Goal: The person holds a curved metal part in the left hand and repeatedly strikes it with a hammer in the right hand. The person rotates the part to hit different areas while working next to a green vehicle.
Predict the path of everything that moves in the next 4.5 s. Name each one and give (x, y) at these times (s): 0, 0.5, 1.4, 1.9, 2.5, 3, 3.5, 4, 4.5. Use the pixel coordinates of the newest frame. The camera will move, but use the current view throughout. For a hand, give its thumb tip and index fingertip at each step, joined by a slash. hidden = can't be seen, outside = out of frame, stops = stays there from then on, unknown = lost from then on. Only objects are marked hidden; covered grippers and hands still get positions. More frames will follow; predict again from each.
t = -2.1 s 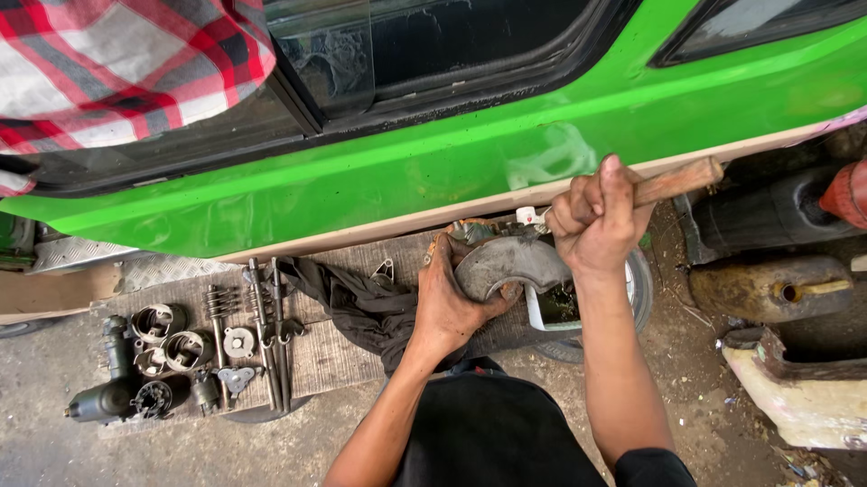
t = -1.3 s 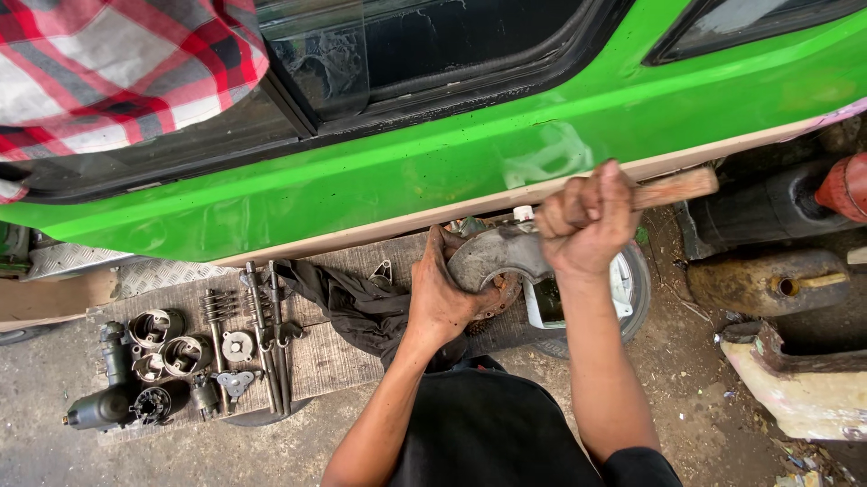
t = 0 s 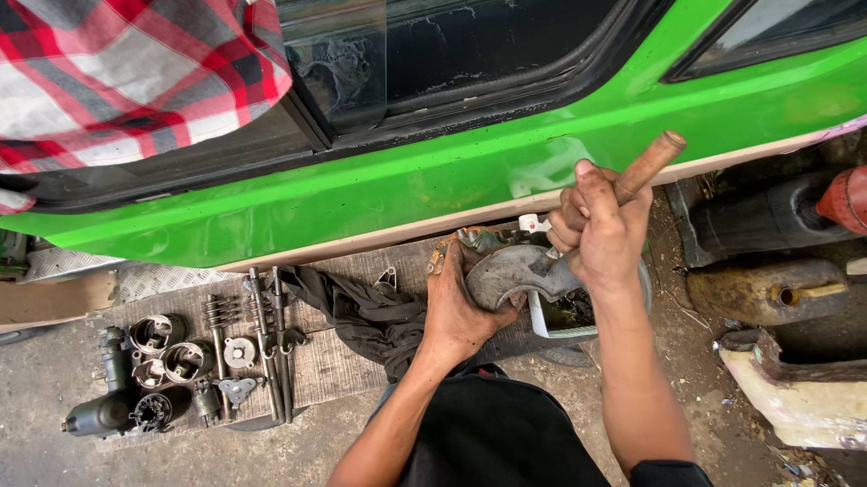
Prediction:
curved grey metal housing: (518, 266) (516, 269) (510, 257) (517, 255) (515, 258) (513, 254) (504, 258) (516, 255) (504, 250)
wooden-handled tool: (614, 193) (614, 184) (627, 195) (602, 185) (625, 185) (573, 180) (580, 177) (594, 173) (623, 188)
left hand: (521, 304)/(484, 256) (518, 309)/(484, 262) (509, 294)/(480, 245) (514, 295)/(482, 243) (516, 296)/(479, 241) (513, 291)/(482, 242) (513, 293)/(480, 242) (514, 294)/(480, 245) (507, 293)/(471, 245)
right hand: (575, 166)/(588, 206) (592, 162)/(591, 208) (608, 156)/(602, 203) (556, 162)/(574, 203) (590, 150)/(591, 197) (541, 165)/(559, 199) (559, 146)/(569, 191) (548, 156)/(564, 193) (622, 159)/(616, 208)

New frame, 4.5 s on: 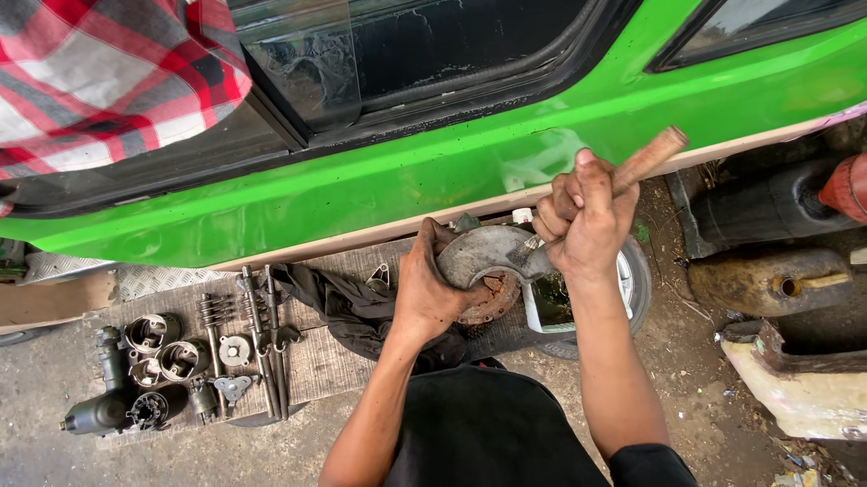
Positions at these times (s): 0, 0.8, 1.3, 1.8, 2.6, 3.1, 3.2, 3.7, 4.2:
curved grey metal housing: (490, 248) (504, 252) (501, 254) (506, 259) (508, 258) (507, 257) (507, 258) (505, 259) (502, 264)
wooden-handled tool: (610, 185) (604, 180) (630, 196) (649, 207) (664, 204) (624, 173) (637, 187) (620, 182) (605, 182)
left hand: (493, 292)/(457, 242) (495, 294)/(465, 245) (493, 299)/(460, 246) (498, 301)/(467, 249) (498, 300)/(467, 248) (502, 300)/(466, 246) (500, 298)/(464, 243) (501, 299)/(464, 243) (510, 302)/(462, 238)
right hand: (608, 156)/(602, 206) (578, 164)/(582, 207) (588, 178)/(597, 202) (635, 186)/(628, 225) (643, 174)/(631, 217) (601, 149)/(602, 190) (619, 157)/(610, 202) (600, 152)/(598, 197) (578, 162)/(581, 194)

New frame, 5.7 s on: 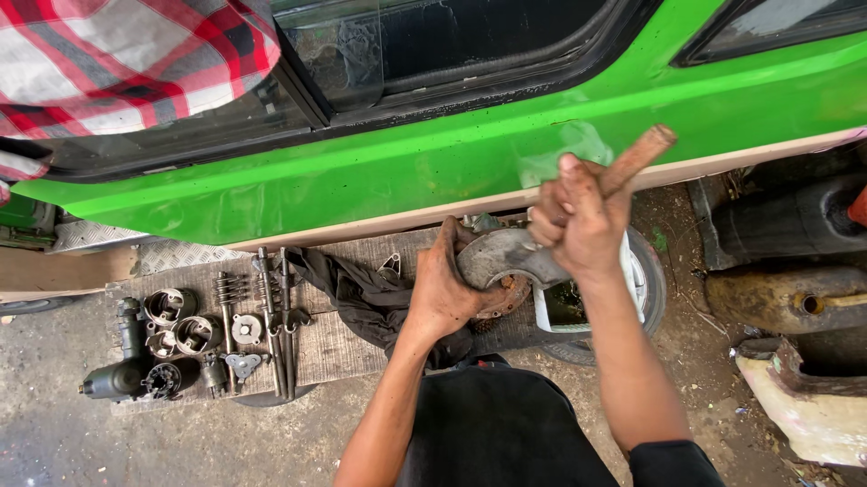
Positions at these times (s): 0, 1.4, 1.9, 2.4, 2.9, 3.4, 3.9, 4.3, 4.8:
curved grey metal housing: (508, 252) (510, 261) (517, 271) (506, 272) (498, 274) (501, 264) (513, 254) (511, 248) (511, 242)
wooden-handled tool: (603, 185) (615, 197) (586, 193) (540, 197) (530, 193) (559, 194) (620, 188) (629, 190) (642, 190)
left hand: (511, 290)/(475, 236) (516, 295)/(481, 244) (513, 308)/(481, 239) (514, 304)/(479, 240) (506, 303)/(477, 250) (506, 294)/(473, 231) (505, 292)/(474, 225) (505, 287)/(475, 224) (501, 278)/(475, 228)
right hand: (564, 163)/(573, 195) (598, 169)/(591, 215) (532, 182)/(536, 197) (502, 195)/(525, 228) (502, 178)/(518, 214) (526, 171)/(537, 206) (599, 152)/(641, 149) (595, 155)/(585, 199) (639, 146)/(628, 197)

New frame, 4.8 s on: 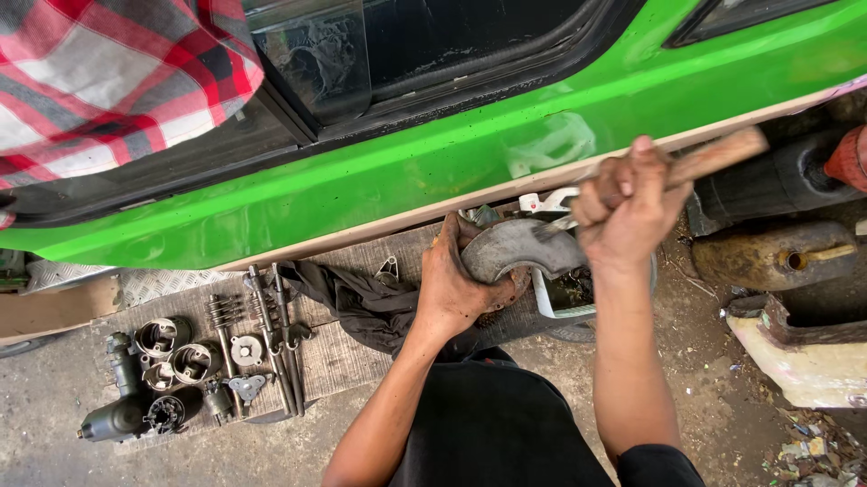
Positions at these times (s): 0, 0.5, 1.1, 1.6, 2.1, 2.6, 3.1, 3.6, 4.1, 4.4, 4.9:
curved grey metal housing: (522, 243) (510, 230) (517, 222) (536, 245) (559, 259) (554, 255) (551, 263) (533, 274) stops
wooden-handled tool: (654, 180) (698, 243) (697, 261) (672, 253) (627, 249) (604, 243) (654, 237) (618, 192) (604, 186) (607, 186) (620, 200)
left hand: (516, 281)/(483, 233) (507, 264)/(473, 222) (504, 282)/(483, 203) (496, 272)/(529, 214) (527, 275)/(528, 191) (571, 282)/(477, 239) (582, 281)/(459, 243) (560, 285)/(459, 256) (556, 291)/(465, 253) stops
right hand: (648, 136)/(640, 188) (710, 240)/(691, 234) (721, 261)/(672, 246) (641, 231)/(633, 235) (576, 250)/(589, 240) (561, 252)/(568, 243) (608, 235)/(601, 241) (605, 181)/(604, 207) (598, 194)/(600, 206) (601, 195)/(605, 204) (606, 203)/(610, 213)

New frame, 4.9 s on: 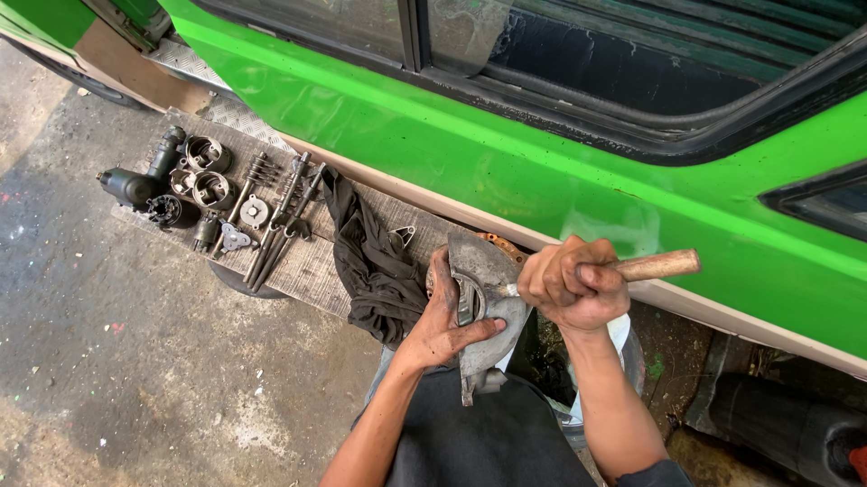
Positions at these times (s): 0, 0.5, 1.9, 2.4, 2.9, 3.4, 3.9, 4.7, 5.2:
curved grey metal housing: (496, 298) (496, 292) (497, 287) (485, 283) (474, 284) (472, 296) (478, 306) (469, 307) (480, 307)
wooden-handled tool: (603, 273) (612, 283) (607, 341) (583, 343) (562, 332) (583, 325) (577, 318) (583, 309) (590, 311)
left hand: (504, 326)/(458, 240) (506, 322)/(443, 239) (494, 341)/(439, 233) (480, 339)/(432, 222) (465, 324)/(424, 220) (465, 329)/(418, 225) (464, 339)/(434, 238) (453, 345)/(436, 237) (464, 344)/(440, 237)
right hand: (586, 262)/(590, 283) (597, 277)/(595, 296) (594, 332)/(590, 345) (571, 333)/(572, 346) (553, 324)/(554, 334) (563, 313)/(559, 329) (551, 309)/(554, 317) (574, 304)/(579, 313) (574, 304)/(575, 313)

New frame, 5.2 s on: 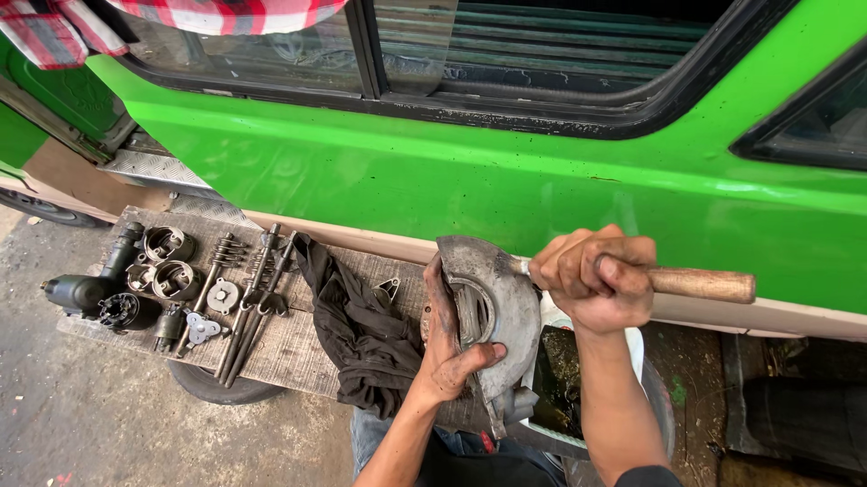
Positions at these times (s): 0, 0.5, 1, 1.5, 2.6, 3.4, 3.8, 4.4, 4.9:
curved grey metal housing: (505, 311) (500, 315) (503, 315) (500, 315) (500, 306) (507, 316) (518, 296) (522, 289) (521, 290)
wooden-handled tool: (631, 277) (626, 266) (643, 285) (648, 290) (639, 313) (655, 312) (677, 363) (674, 348) (686, 338)
left hand: (496, 354)/(448, 247) (488, 356)/(446, 246) (491, 355)/(448, 247) (496, 349)/(431, 247) (493, 269)/(442, 233) (494, 285)/(476, 253) (510, 277)/(512, 267) (511, 263)/(522, 251) (506, 272)/(513, 253)
right hand: (614, 269)/(614, 289) (623, 263)/(624, 284) (609, 287)/(600, 284) (618, 282)/(619, 302) (603, 297)/(598, 302) (629, 307)/(617, 318) (660, 349)/(634, 362) (676, 319)/(641, 347) (673, 317)/(645, 333)

